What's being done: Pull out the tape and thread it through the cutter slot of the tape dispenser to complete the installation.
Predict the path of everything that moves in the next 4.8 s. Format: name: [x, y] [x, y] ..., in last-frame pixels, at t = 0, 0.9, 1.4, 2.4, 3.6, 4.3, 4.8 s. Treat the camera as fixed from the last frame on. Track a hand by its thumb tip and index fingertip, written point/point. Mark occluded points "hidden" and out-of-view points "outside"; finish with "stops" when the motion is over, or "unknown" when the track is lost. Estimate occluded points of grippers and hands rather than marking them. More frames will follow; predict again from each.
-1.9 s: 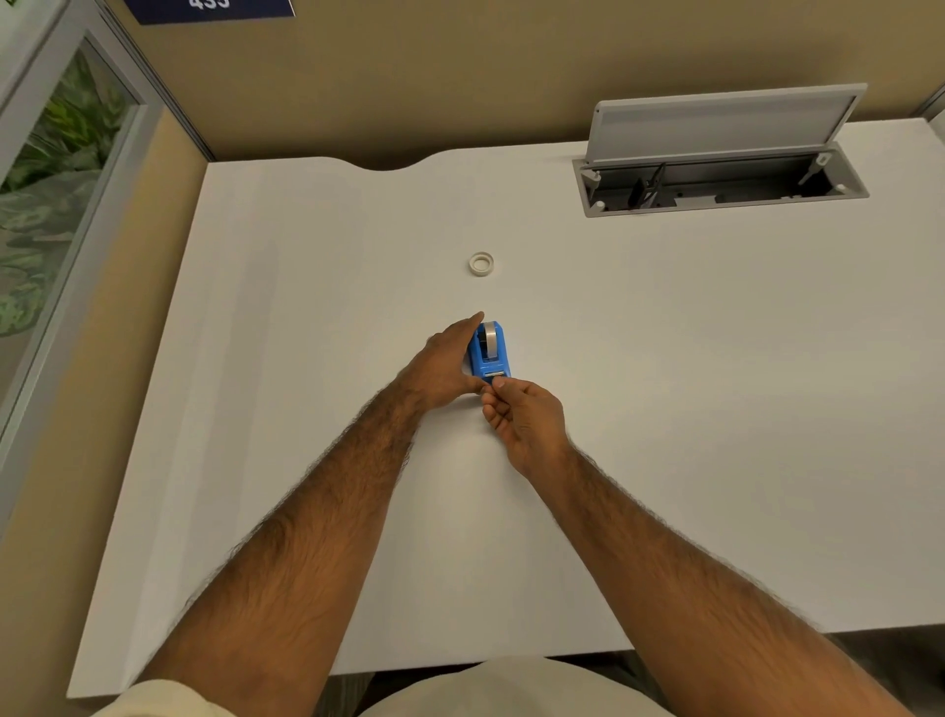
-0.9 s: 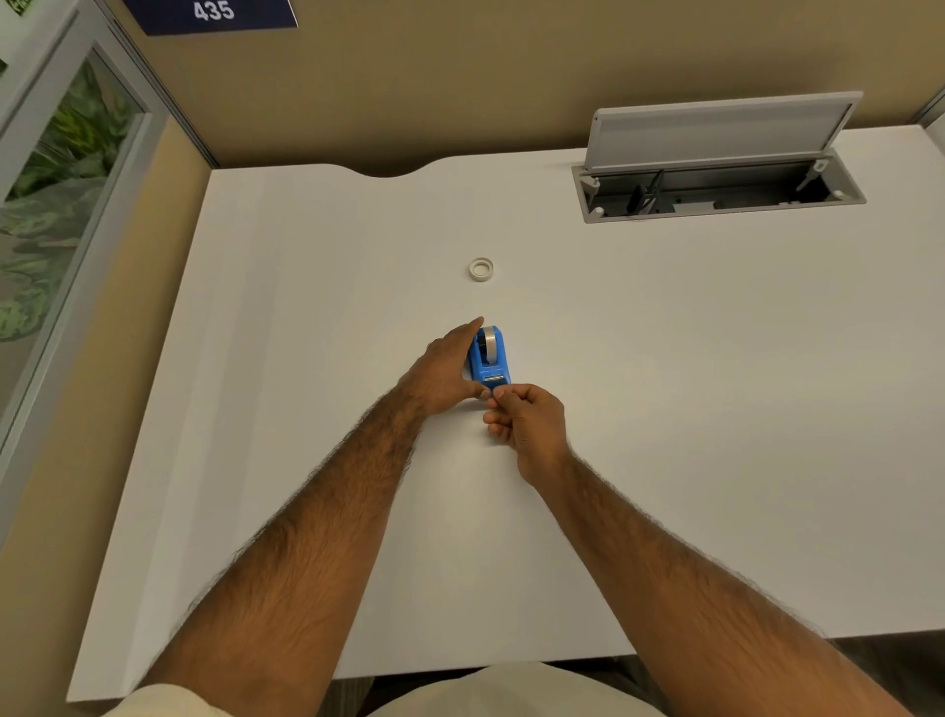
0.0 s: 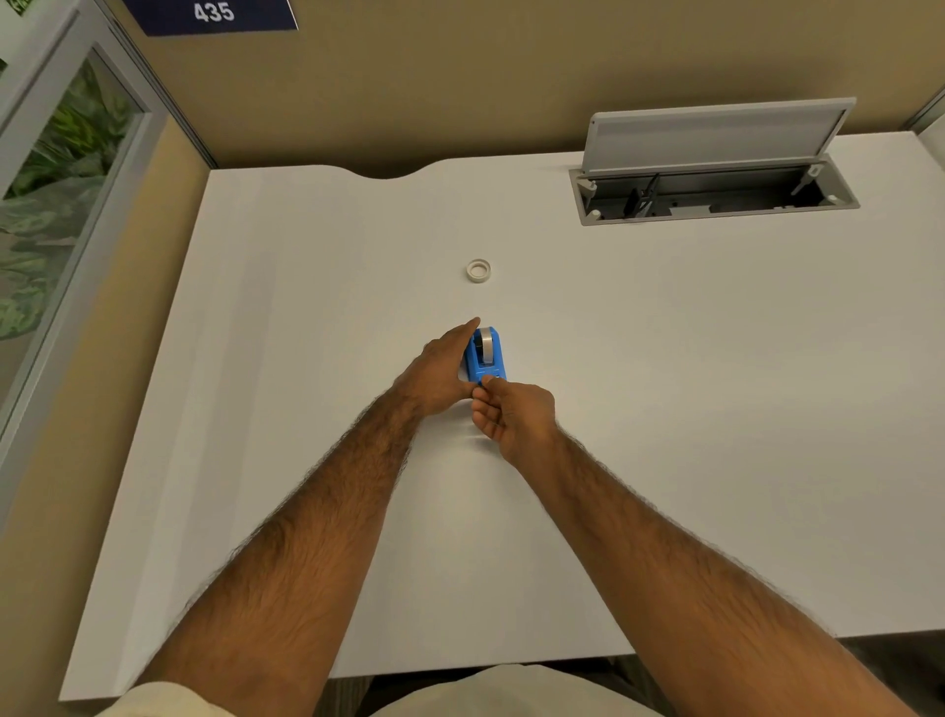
left hand: [483, 388]/[471, 323] [491, 394]/[471, 324] [487, 397]/[471, 322] [489, 348]/[473, 326] [486, 349]/[474, 327] [488, 350]/[476, 329] [485, 339]/[483, 326]
right hand: [487, 380]/[483, 387] [497, 375]/[515, 398] [502, 395]/[497, 401] [496, 385]/[493, 388] [498, 385]/[495, 387] [516, 389]/[508, 384] [506, 346]/[494, 369]

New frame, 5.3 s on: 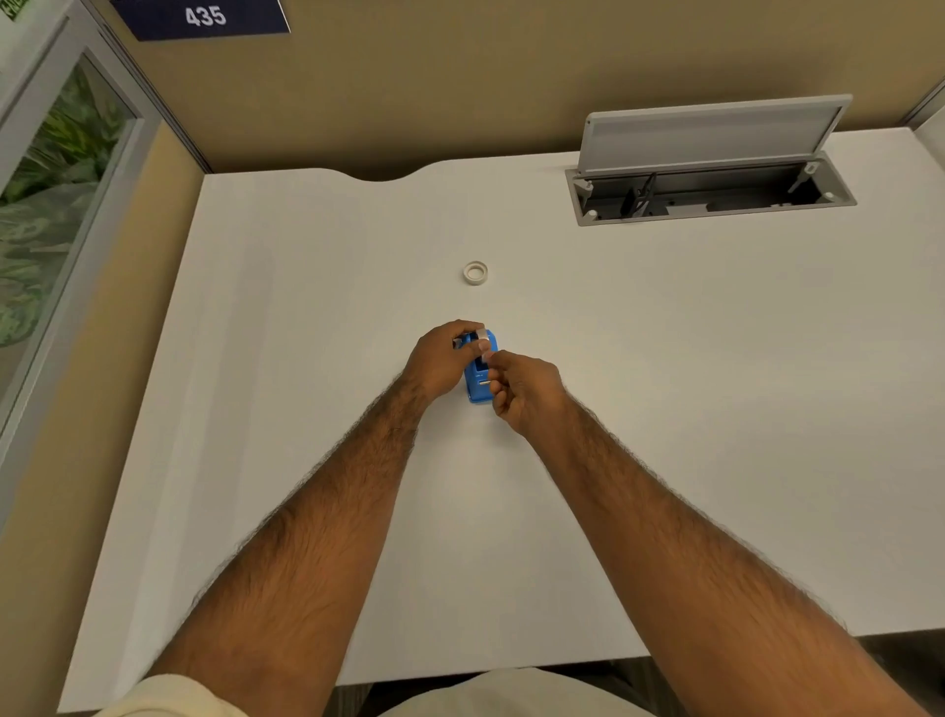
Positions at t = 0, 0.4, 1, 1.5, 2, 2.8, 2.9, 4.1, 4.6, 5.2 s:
left hand: [482, 342]/[480, 329] [487, 350]/[483, 330] [483, 404]/[474, 332] [489, 395]/[473, 332] [486, 395]/[471, 331] [494, 387]/[469, 330] [494, 380]/[470, 330] [496, 375]/[470, 331] stops
right hand: [486, 358]/[484, 368] [492, 376]/[488, 382] [499, 382]/[494, 386] [498, 392]/[492, 396] [502, 392]/[495, 396] [503, 391]/[497, 400] [503, 391]/[497, 402] [500, 393]/[494, 398] [503, 394]/[496, 401] [505, 391]/[501, 403]

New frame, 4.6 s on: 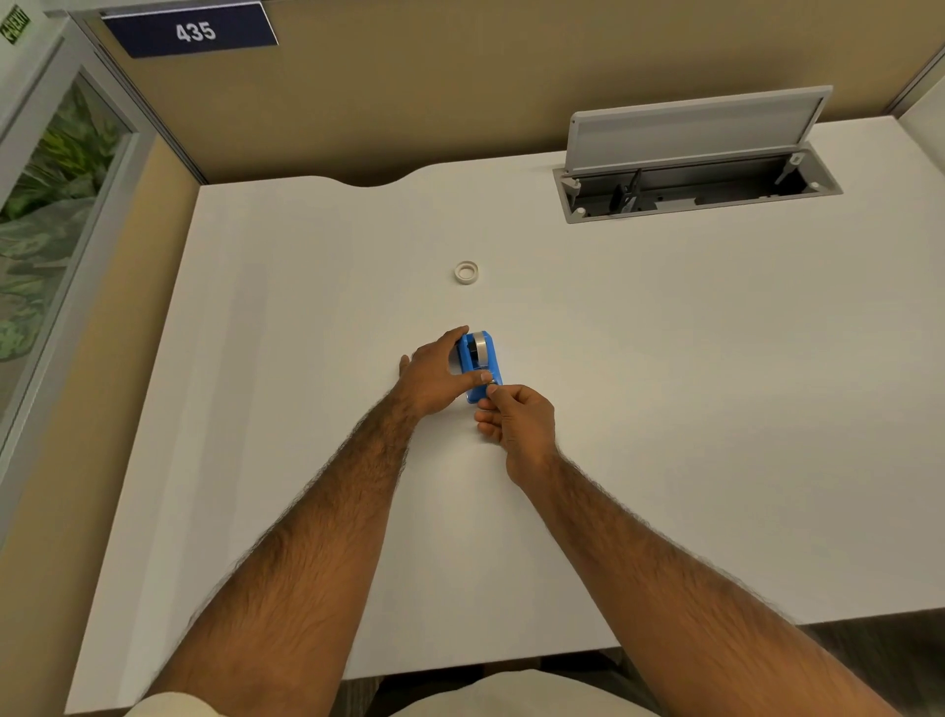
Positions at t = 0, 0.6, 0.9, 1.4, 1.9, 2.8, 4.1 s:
right hand: [495, 389]/[488, 396] [496, 386]/[493, 399] [499, 389]/[496, 400] [507, 397]/[502, 404] [504, 392]/[507, 382] [496, 379]/[496, 387] [489, 395]/[486, 395]

